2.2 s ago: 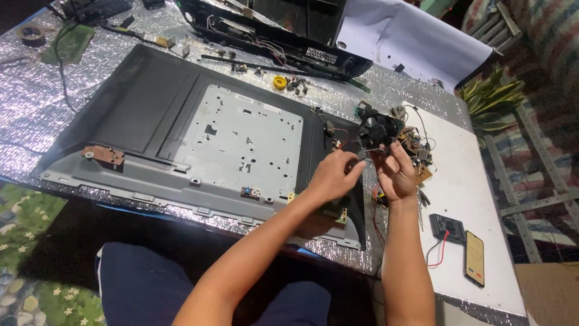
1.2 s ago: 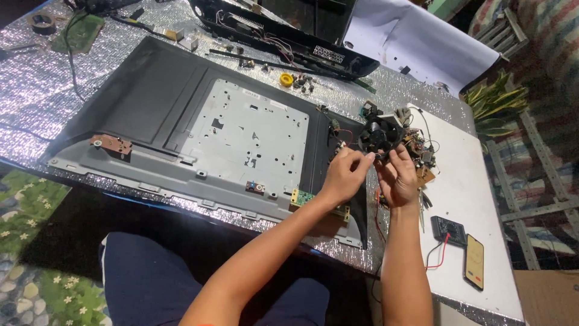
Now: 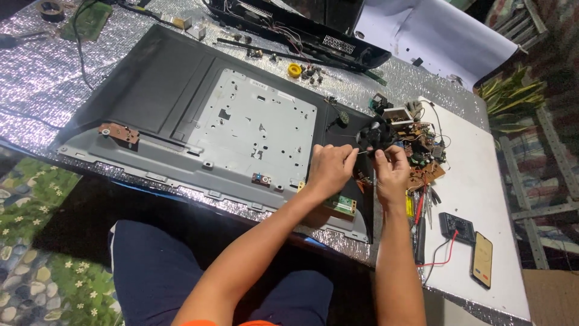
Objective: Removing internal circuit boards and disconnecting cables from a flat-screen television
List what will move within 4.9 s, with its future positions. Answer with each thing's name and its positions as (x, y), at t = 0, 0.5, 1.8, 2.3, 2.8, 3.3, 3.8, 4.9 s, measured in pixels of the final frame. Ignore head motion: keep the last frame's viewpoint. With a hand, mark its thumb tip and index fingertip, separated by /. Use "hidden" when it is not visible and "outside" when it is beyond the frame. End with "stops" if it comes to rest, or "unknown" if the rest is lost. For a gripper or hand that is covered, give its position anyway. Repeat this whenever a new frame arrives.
black cooling fan: (375, 137) (371, 132) (359, 128) (344, 122) (345, 122) (346, 125) (338, 124) (335, 117)
left hand: (357, 149)/(347, 166) (354, 155)/(347, 170) (367, 148)/(361, 111) (338, 132)/(339, 112) (344, 133)/(337, 115) (347, 127)/(348, 116) (341, 130)/(340, 115) (341, 116)/(338, 104)
right hand: (381, 153)/(384, 152) (379, 147)/(381, 147) (378, 138)/(379, 129) (357, 130)/(358, 123) (358, 133)/(356, 131) (357, 126)/(352, 125) (352, 132)/(353, 132) (364, 133)/(360, 130)

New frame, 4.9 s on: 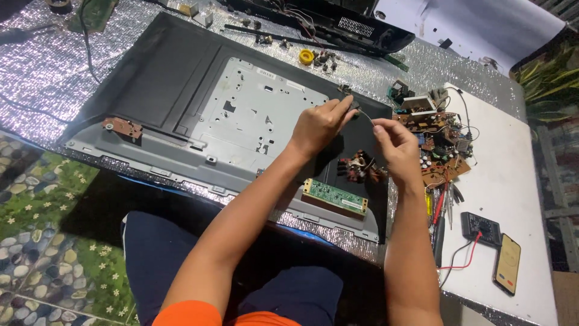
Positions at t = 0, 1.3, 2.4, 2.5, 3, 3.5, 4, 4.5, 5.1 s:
black cooling fan: (346, 110) (347, 116) (377, 111) (377, 112) (378, 115) (378, 114) (380, 114) (381, 114) (384, 134)
brown circuit board with red parts and wires: (360, 168) (360, 168) (325, 156) (322, 158) (321, 158) (320, 158) (319, 159) (320, 158) hidden
left hand: (353, 109)/(349, 96) (357, 119)/(355, 105) (384, 118)/(387, 105) (385, 120)/(389, 106) (387, 122)/(391, 107) (387, 121)/(389, 107) (386, 119)/(389, 106) (388, 119)/(391, 105) (388, 140)/(388, 127)
right hand: (377, 127)/(373, 124) (378, 149)/(370, 134) (307, 158)/(321, 153) (303, 166)/(316, 157) (313, 167)/(316, 155) (313, 170)/(321, 152) (318, 155)/(328, 141) (322, 158)/(329, 143) (385, 153)/(410, 119)

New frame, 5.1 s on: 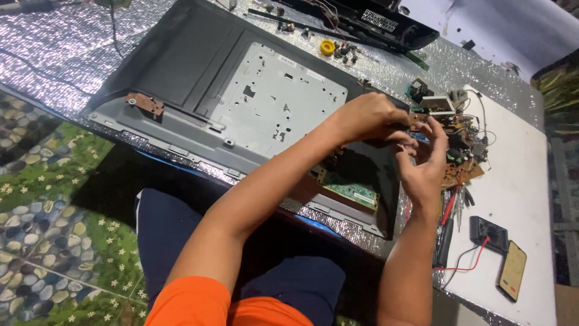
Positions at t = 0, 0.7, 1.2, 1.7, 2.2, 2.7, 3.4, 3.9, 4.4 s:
black cooling fan: (404, 132) (390, 156) (379, 164) (376, 165) (374, 167) (372, 167) (367, 164) (362, 162) (362, 162)
left hand: (407, 139)/(408, 125) (389, 130)/(376, 129) (364, 136)/(375, 128) (348, 129)/(349, 122) (336, 126)/(342, 124) (210, 176)/(213, 183) (151, 201)/(159, 209) (166, 203)/(169, 213) (164, 202)/(166, 211)
right hand: (403, 151)/(432, 119) (397, 172)/(409, 169) (381, 187)/(389, 184) (373, 186)/(395, 165) (378, 187)/(403, 152) (368, 191)/(385, 156) (363, 190)/(384, 154) (390, 159)/(401, 136) (366, 118)/(370, 100)

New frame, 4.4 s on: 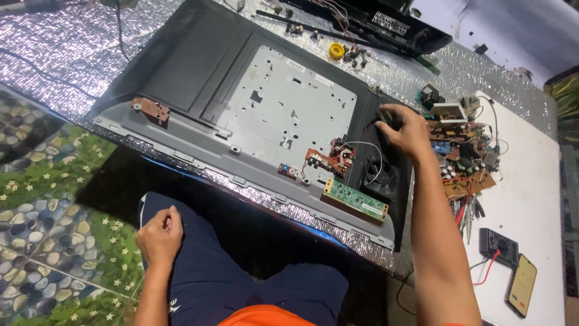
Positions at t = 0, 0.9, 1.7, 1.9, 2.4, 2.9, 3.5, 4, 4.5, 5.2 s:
small round green circuit board: (385, 114) (376, 149) stops
left hand: (171, 208)/(173, 217) (171, 208)/(173, 218) (170, 209)/(172, 218) (169, 209)/(172, 218) (172, 213)/(177, 224) (229, 206)/(229, 212) (244, 215)/(243, 221) (260, 198)/(264, 186) (270, 188)/(273, 174) (268, 190)/(274, 175)
right hand: (377, 126)/(382, 108) (388, 138)/(387, 132) (338, 155)/(340, 131) (306, 164)/(297, 157) (302, 161)/(300, 159) (296, 164)/(296, 161) (293, 160)/(290, 156) (286, 165)/(285, 161) (288, 168)/(282, 162) (292, 165)/(283, 161)

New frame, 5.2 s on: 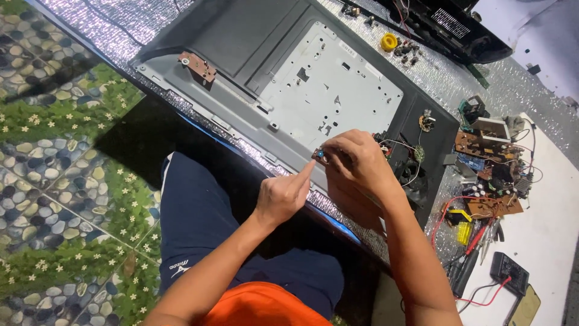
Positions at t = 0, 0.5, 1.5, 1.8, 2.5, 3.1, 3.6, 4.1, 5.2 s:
small round board with metal potentiometer: (427, 121) (427, 121) (427, 121) (427, 121) (427, 121) (427, 121) (427, 121) (427, 121) (433, 162)
left hand: (305, 173)/(316, 159) (302, 168)/(311, 150) (302, 169)/(312, 149) (302, 169)/(312, 150) (288, 180)/(298, 170) (194, 189)/(207, 185) (204, 186)/(215, 184) stops
right hand: (332, 153)/(324, 146) (335, 160)/(329, 154) (329, 159)/(326, 154) (330, 158)/(327, 155) (329, 158)/(326, 152) (412, 142)/(413, 130) (413, 172)/(419, 149) (429, 170)/(431, 156) (433, 169)/(439, 160)

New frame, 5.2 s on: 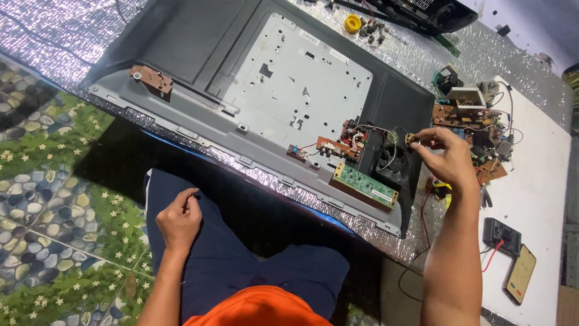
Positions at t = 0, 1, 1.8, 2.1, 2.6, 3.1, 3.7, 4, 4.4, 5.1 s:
small round board with metal potentiometer: (412, 139) (418, 117) (416, 114) (416, 114) (416, 111) (406, 121) (385, 130) (382, 133) stops
small round green circuit board: (393, 138) (393, 138) (409, 139) (410, 145) (410, 145) (410, 145) hidden hidden hidden hidden
right hand: (414, 146)/(419, 136) (428, 125)/(430, 120) (407, 148)/(413, 133) (419, 131)/(429, 116) (413, 118)/(422, 105) (408, 130)/(415, 113) (392, 139)/(391, 125) (387, 138)/(386, 122) (387, 139)/(388, 122) (415, 147)/(417, 131)

